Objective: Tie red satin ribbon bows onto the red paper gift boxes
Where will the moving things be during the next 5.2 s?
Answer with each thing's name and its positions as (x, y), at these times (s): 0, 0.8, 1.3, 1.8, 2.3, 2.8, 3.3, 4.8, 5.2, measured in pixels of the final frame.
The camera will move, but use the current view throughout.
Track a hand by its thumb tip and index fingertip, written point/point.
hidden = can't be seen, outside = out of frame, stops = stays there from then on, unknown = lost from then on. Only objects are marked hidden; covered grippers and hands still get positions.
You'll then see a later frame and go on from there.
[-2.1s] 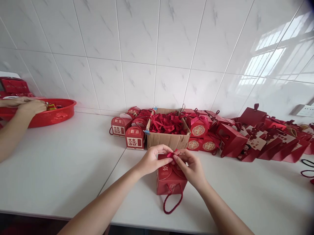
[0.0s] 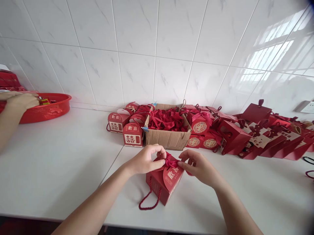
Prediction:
red satin ribbon bow: (170, 162) (171, 168) (171, 170) (171, 170) (170, 166) (168, 166) (167, 165) (170, 163) (171, 161)
left hand: (165, 162)/(165, 162) (163, 163)/(167, 164) (162, 161)/(163, 164) (165, 161)/(162, 165) (168, 160)/(163, 163) (163, 162)/(159, 165) (165, 160)/(157, 162) (171, 167)/(155, 161) (172, 158)/(160, 163)
right hand: (179, 162)/(179, 161) (172, 159)/(170, 159) (177, 164)/(162, 168) (176, 166)/(162, 172) (177, 166)/(164, 167) (182, 165)/(166, 165) (181, 167)/(166, 164) (177, 156)/(182, 165) (179, 153)/(183, 160)

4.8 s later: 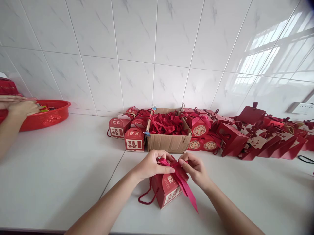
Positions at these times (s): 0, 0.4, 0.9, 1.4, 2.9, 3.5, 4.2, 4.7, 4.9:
red gift box with rope handles: (168, 183) (169, 184) (171, 184) (171, 186) (174, 183) (172, 183) (173, 188) stops
red satin ribbon bow: (174, 166) (174, 165) (175, 166) (175, 170) (173, 170) (173, 170) (172, 174) (171, 176) (170, 176)
left hand: (175, 170)/(160, 165) (175, 162)/(165, 168) (178, 168)/(165, 170) (174, 156)/(171, 167) (160, 151)/(149, 177) (161, 166)/(171, 162) (161, 163)/(163, 169) (167, 164)/(160, 170) (168, 164)/(160, 171)
right hand: (181, 160)/(186, 168) (182, 156)/(186, 163) (183, 154)/(187, 161) (183, 154)/(186, 161) (182, 162)/(181, 160) (193, 164)/(185, 156) (175, 171)/(173, 171) (173, 174)/(173, 176) (173, 175)/(173, 177)

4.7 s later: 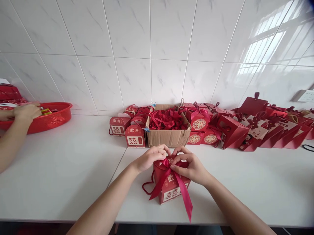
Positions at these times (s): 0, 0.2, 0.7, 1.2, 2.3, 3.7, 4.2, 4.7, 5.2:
red gift box with rope handles: (171, 180) (170, 179) (170, 180) (170, 180) (171, 180) (223, 117) (219, 125) stops
red satin ribbon bow: (170, 168) (169, 168) (169, 169) (170, 169) (173, 168) (224, 109) (219, 114) (217, 114) (220, 115)
left hand: (166, 158)/(159, 163) (166, 157)/(159, 164) (163, 156)/(159, 163) (162, 157)/(158, 164) (161, 143)/(167, 149) (171, 157)/(172, 156) stops
right hand: (172, 167)/(172, 168) (172, 168)/(172, 169) (172, 168)/(173, 169) (172, 168)/(172, 170) (185, 200)/(180, 151) (211, 122)/(237, 112) (212, 135)/(223, 127) (210, 138)/(220, 131) (216, 137)/(225, 131)

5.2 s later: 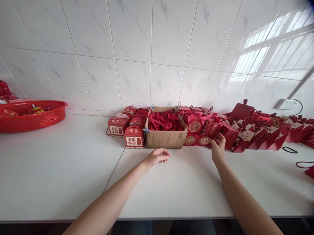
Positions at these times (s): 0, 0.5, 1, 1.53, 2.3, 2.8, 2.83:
right hand: (210, 138)/(218, 133) (213, 138)/(220, 132) (211, 140)/(217, 134) (196, 147)/(202, 134) (186, 152)/(185, 138) stops

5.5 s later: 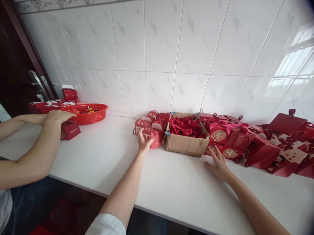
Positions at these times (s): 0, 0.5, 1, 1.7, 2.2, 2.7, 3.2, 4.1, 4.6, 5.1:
red gift box with rope handles: (142, 127) (141, 126) (139, 126) (199, 175) (193, 162) (192, 161) (189, 163) (194, 174) (196, 169) (195, 168)
right hand: (206, 160)/(208, 147) (207, 160)/(208, 148) (206, 161)/(206, 148) (206, 162)/(207, 146) (206, 161)/(206, 147) (205, 156)/(204, 155) (213, 151)/(208, 152) (213, 149)/(211, 159) (213, 149)/(216, 161) (219, 148)/(218, 157)

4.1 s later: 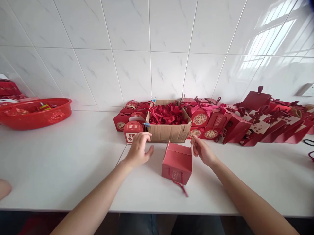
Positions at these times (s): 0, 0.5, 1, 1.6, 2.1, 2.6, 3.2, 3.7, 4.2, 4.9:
red gift box with rope handles: (177, 163) (179, 157) (178, 156) (180, 157) (175, 164) (175, 152) (176, 152) (175, 154) (183, 160) (180, 156)
left hand: (152, 148)/(150, 144) (154, 147)/(148, 153) (154, 150)/(148, 157) (160, 158)/(151, 160) (160, 160)/(150, 161) (159, 160)/(152, 161) (162, 158)/(159, 155) (159, 159)/(151, 160) (172, 179)/(165, 169) (157, 147)/(152, 152)
right hand: (194, 135)/(193, 145) (194, 135)/(197, 146) (199, 132)/(199, 142) (200, 132)/(200, 139) (197, 134)/(196, 139) (198, 134)/(195, 138) (194, 135)/(187, 138) (196, 134)/(192, 140) (191, 138)/(191, 144) (193, 136)/(191, 143)

